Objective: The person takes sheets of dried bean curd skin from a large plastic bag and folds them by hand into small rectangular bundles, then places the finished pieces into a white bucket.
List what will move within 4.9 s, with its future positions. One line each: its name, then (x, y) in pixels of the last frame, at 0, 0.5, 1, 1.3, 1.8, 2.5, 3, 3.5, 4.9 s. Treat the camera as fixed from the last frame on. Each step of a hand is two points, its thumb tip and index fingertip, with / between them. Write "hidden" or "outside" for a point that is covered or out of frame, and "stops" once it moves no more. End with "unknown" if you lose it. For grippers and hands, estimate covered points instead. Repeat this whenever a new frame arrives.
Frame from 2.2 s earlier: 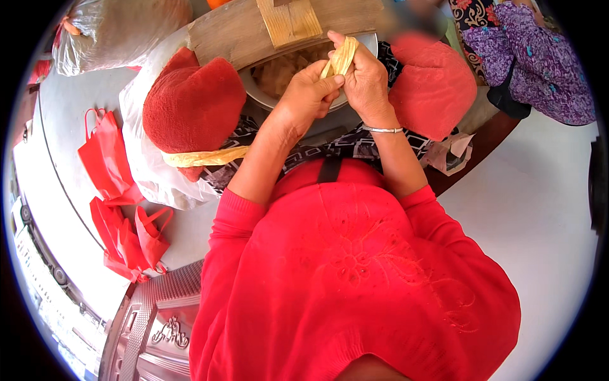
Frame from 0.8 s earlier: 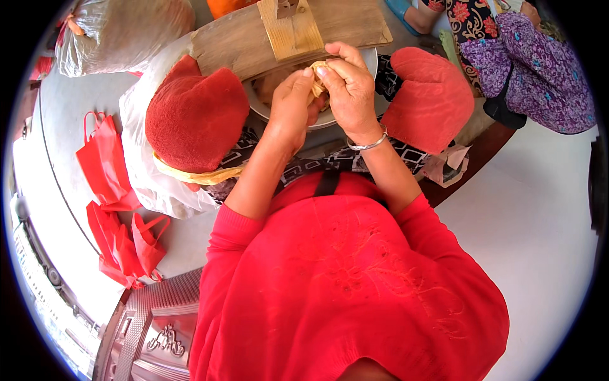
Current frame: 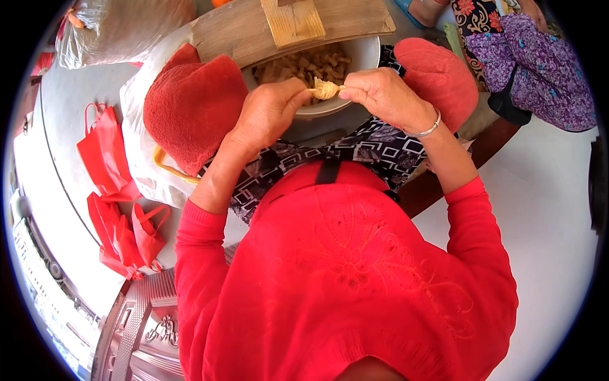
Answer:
long yellow bean curd skin strip: (324, 90) (325, 80) (304, 29) (301, 23) (300, 51) (308, 266) (290, 86) (282, 114) (289, 124)
left hand: (308, 95)/(299, 97) (321, 81)/(317, 94) (285, 34)/(289, 33) (282, 26)/(281, 28) (302, 59)/(301, 61) (170, 105)/(218, 91) (305, 115)/(302, 84) (295, 133)/(295, 132) (293, 139)/(284, 115)
right hand: (342, 94)/(357, 93) (331, 78)/(330, 80) (322, 25)/(319, 27) (319, 21)/(317, 20) (306, 54)/(308, 46) (361, 311)/(331, 311) (284, 81)/(269, 63) (284, 111)/(278, 108) (288, 121)/(282, 128)

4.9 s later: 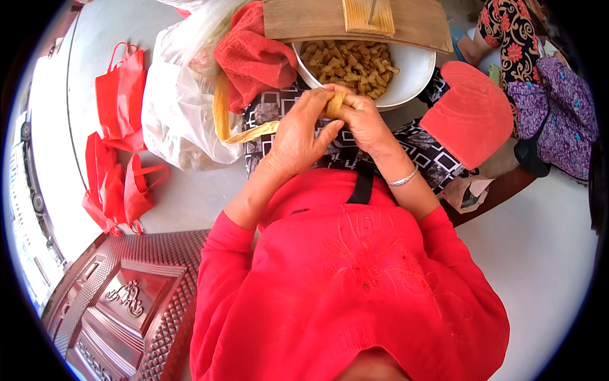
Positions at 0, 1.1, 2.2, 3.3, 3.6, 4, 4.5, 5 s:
long yellow bean curd skin strip: (334, 105) (365, 84) (377, 12) (354, 161) (450, 83) (354, 60) (340, 79) (289, 126)
left hand: (335, 120)/(333, 93) (347, 87)/(345, 81) (353, 8)/(352, 16) (368, 108)/(342, 105) (406, 74)/(408, 74) (353, 77)/(355, 77) (336, 98)/(337, 102) (238, 140)/(237, 143)
right hand: (333, 103)/(324, 107) (378, 95)/(389, 96) (395, 17)/(393, 17) (359, 160)/(374, 161) (416, 105)/(394, 76) (349, 61)/(343, 37) (350, 83)/(335, 74) (354, 76)/(348, 93)

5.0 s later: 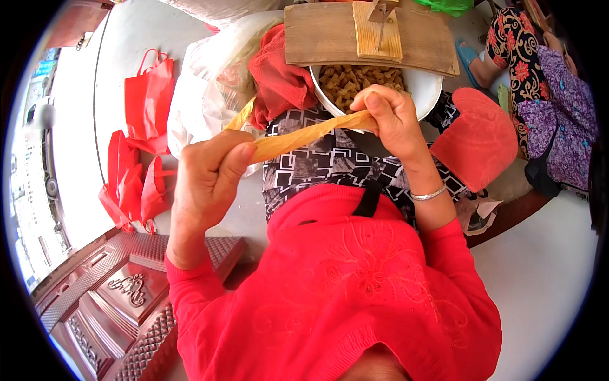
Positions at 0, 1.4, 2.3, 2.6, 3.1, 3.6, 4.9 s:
long yellow bean curd skin strip: (300, 137) (379, 107) (371, 105) (388, 95) (385, 95) (380, 40) (356, 97)
left hand: (253, 144)/(253, 148) (374, 121)/(378, 93) (356, 119)/(354, 119) (368, 104)/(361, 103) (375, 94)/(368, 110) (361, 34)/(364, 39) (331, 67)/(339, 87)
right hand: (360, 95)/(356, 111) (376, 107)/(364, 99) (412, 82)/(410, 68) (391, 103)/(401, 108) (393, 101)/(388, 97) (402, 41)/(399, 42) (339, 95)/(323, 89)

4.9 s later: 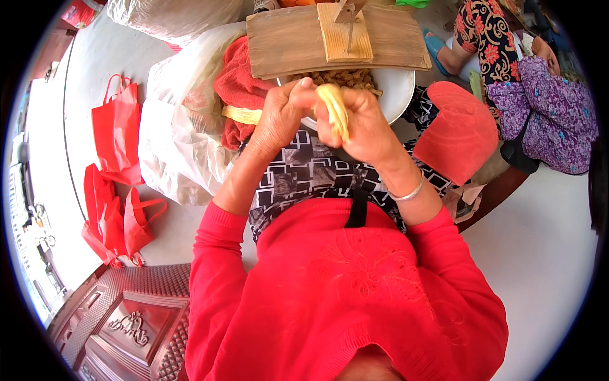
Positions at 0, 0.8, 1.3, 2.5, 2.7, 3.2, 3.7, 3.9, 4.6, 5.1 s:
long yellow bean curd skin strip: (333, 110) (300, 106) (314, 98) (320, 113) (330, 103) (330, 99) (260, 138) (238, 120) hidden hidden
large white plastic bag: (183, 124) (183, 124) (183, 124) (183, 124) (183, 124) (183, 124) (183, 124) (183, 124) (173, 124) (157, 141)
left hand: (304, 80)/(313, 99) (290, 112)/(288, 95) (319, 100)/(311, 90) (301, 120)/(293, 121) (315, 108)/(311, 104) (314, 108)/(313, 103) (248, 142)/(248, 140) (227, 123)/(229, 127) (211, 112)/(212, 117) (202, 126)/(201, 124)
right hand: (316, 110)/(299, 105) (296, 104)/(298, 111) (315, 106)/(309, 103) (333, 120)/(344, 115) (338, 100)/(331, 86) (353, 95)/(349, 94) (294, 134)/(292, 133) (265, 126)/(264, 115) (251, 129)/(245, 114) (290, 122)/(287, 93)

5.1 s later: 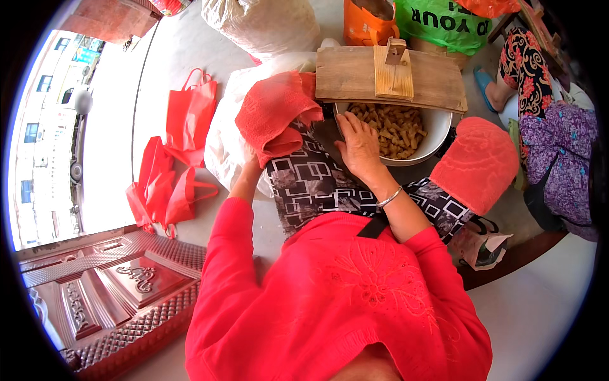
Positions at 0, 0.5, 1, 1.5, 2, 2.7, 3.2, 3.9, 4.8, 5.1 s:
long yellow bean curd skin strip: hidden hidden (297, 124) (297, 124) (297, 124) (326, 175) (339, 137) (339, 151) (364, 102) (359, 132)
large white plastic bag: (228, 129) (286, 113) (286, 113) (286, 113) (298, 116) stops
left hand: (268, 133)/(267, 131) (249, 177)/(251, 178) (166, 172)/(166, 171) (270, 95)/(254, 83) (312, 125)/(300, 116) (336, 136)/(333, 133) (339, 140)/(334, 135) (385, 172)/(387, 160) (385, 133)/(389, 124) (324, 124)/(328, 135)
right hand: (340, 142)/(341, 117) (347, 139)/(344, 116) (347, 138)/(344, 118) (351, 144)/(351, 127) (365, 157)/(371, 154) (366, 155)/(369, 152) (364, 139)/(370, 126) (391, 139)/(394, 151) (417, 117)/(417, 106) (426, 114)/(421, 106)

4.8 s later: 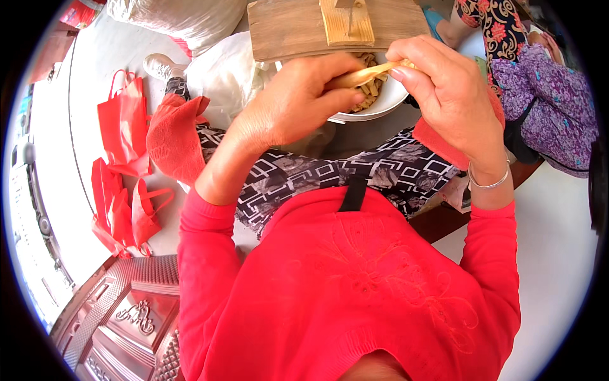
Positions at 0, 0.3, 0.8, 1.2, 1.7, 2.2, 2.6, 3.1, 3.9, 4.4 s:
long yellow bean curd skin strip: (369, 73) (391, 169) hidden (309, 87) (227, 98) (262, 109) (272, 112) (250, 100) (225, 111) (234, 97)
large white plastic bag: (233, 81) (233, 81) (233, 81) (233, 81) (233, 81) (233, 81) (233, 81) (233, 81) (233, 81) (242, 102)
left hand: (356, 93)/(358, 80) (269, 92)/(276, 104) unknown
right hand: (403, 70)/(402, 57) (417, 68)/(410, 57) unknown

